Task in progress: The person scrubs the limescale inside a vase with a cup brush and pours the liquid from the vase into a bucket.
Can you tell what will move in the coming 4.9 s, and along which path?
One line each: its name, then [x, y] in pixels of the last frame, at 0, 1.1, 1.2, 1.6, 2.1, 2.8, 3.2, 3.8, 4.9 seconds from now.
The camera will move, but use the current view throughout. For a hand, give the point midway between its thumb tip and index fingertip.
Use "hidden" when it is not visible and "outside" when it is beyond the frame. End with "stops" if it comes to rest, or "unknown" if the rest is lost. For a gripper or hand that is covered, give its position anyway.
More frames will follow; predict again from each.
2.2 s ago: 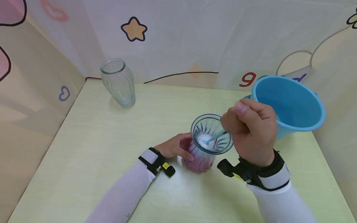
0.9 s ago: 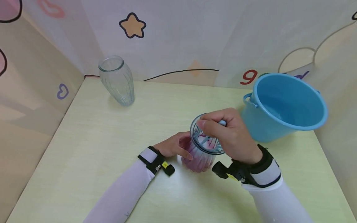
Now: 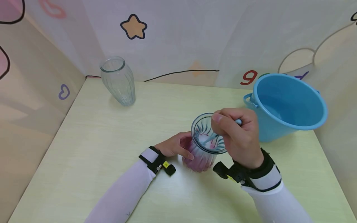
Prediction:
right hand: [222, 126] [235, 124] [231, 124] [221, 126] [214, 126] [207, 127] [213, 124] [219, 122] [217, 125]

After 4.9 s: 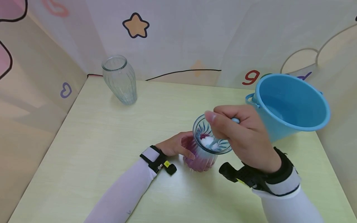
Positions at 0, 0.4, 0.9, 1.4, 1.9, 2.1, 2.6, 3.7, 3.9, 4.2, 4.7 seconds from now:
blue-handled cup brush with white sponge head: [217, 140] [215, 142] [214, 143] [214, 144] [215, 141] [216, 139] [222, 134] [210, 143] stops
right hand: [219, 125] [214, 126] [210, 128] [211, 128] [219, 122] [225, 119] [240, 110] [213, 122] [209, 123] [205, 126] [206, 126]

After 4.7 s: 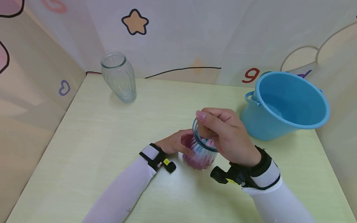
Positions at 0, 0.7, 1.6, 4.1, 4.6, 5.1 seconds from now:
blue-handled cup brush with white sponge head: [208, 141] [216, 134] [227, 131] hidden hidden hidden
right hand: [206, 123] [232, 115] [263, 113] unknown

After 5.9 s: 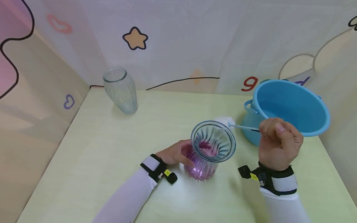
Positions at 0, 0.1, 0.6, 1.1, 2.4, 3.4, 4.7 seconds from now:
blue-handled cup brush with white sponge head: [245, 128] [245, 126] [244, 132] [244, 134] [239, 140] [239, 146] [240, 147]
right hand: [272, 132] [269, 132] [259, 139] [259, 145] [249, 153] [247, 154] [216, 152]

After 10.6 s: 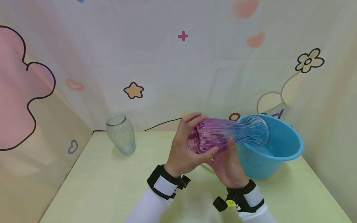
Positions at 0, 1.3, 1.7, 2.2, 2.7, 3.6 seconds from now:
pink and blue ribbed glass vase: [229, 133] [233, 130] [230, 133] [215, 141] [190, 156] [169, 171]
left hand: [211, 132] [219, 129] [209, 137] [196, 151] [188, 164] [175, 170]
right hand: [222, 130] [226, 127] [221, 130] [206, 141] [188, 157] [169, 168]

